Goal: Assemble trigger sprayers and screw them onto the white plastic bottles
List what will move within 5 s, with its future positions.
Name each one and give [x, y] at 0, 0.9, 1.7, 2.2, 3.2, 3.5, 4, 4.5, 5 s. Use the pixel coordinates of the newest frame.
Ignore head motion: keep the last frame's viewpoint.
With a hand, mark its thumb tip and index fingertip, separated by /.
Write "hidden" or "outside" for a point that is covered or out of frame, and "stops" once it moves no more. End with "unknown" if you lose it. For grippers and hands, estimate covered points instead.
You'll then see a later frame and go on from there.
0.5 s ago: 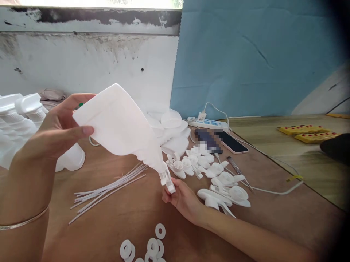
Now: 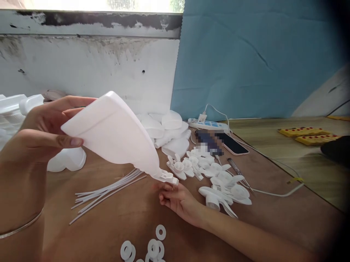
white plastic bottle with trigger sprayer: [118, 136] [130, 138] [131, 130] [116, 153] [100, 147] [94, 146] [91, 144] [85, 142] [78, 144]
left hand: [90, 137]/[97, 105] [104, 130]/[107, 120] [157, 173]/[175, 152] [154, 157]/[159, 156] unknown
right hand: [164, 191]/[163, 184] [168, 182]/[165, 183] [168, 182]/[166, 183] [167, 190]/[162, 188] [164, 190]/[161, 198] [162, 191]/[161, 200] [161, 193]/[160, 200] stops

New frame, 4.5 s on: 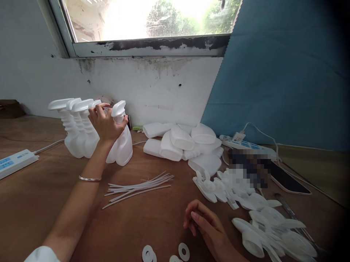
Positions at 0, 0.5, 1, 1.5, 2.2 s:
left hand: [125, 116]/[117, 112] [119, 116]/[114, 112] [119, 113]/[109, 109] [152, 124]/[150, 111] [185, 247]/[186, 245]
right hand: [192, 210]/[188, 216] [192, 210]/[188, 216] [191, 211]/[188, 217] [199, 208]/[197, 199] [200, 204]/[196, 193]

